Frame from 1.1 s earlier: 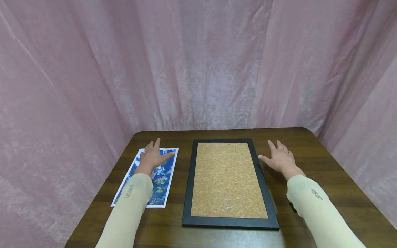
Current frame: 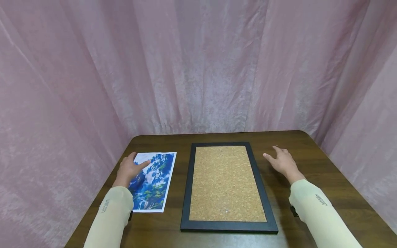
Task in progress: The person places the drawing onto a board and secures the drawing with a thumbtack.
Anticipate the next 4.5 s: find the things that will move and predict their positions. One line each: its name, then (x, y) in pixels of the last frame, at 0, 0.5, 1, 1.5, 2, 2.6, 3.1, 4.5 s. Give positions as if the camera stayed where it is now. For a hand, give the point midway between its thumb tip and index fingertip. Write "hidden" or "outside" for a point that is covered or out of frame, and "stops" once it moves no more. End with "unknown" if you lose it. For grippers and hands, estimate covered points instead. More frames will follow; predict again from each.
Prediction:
left hand: (140, 156) (131, 161) (124, 167) (122, 172) (121, 178) (122, 182) stops
right hand: (267, 150) (273, 149) (277, 150) (278, 151) (278, 152) (278, 156) (275, 162) (272, 165)

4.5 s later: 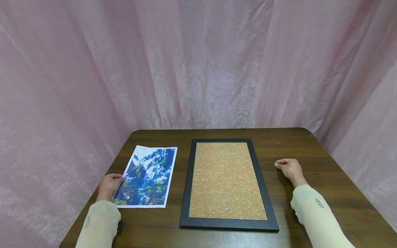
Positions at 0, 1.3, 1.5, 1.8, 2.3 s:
blue mountain landscape drawing: (148, 175) (154, 160) (155, 156) (159, 151) (172, 142)
left hand: (122, 178) (128, 165) (130, 162) (135, 157) (146, 149)

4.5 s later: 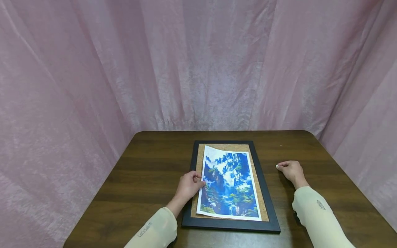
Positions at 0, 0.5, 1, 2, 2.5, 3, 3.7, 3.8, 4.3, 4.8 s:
pale green thumbtack: (277, 166) (277, 166) (277, 166) (277, 166) (278, 163) (279, 159) (271, 156) (267, 155) (253, 151) (240, 150)
right hand: (275, 166) (274, 166) (275, 166) (275, 166) (276, 163) (276, 158) (268, 154) (266, 154) (251, 150) (238, 149)

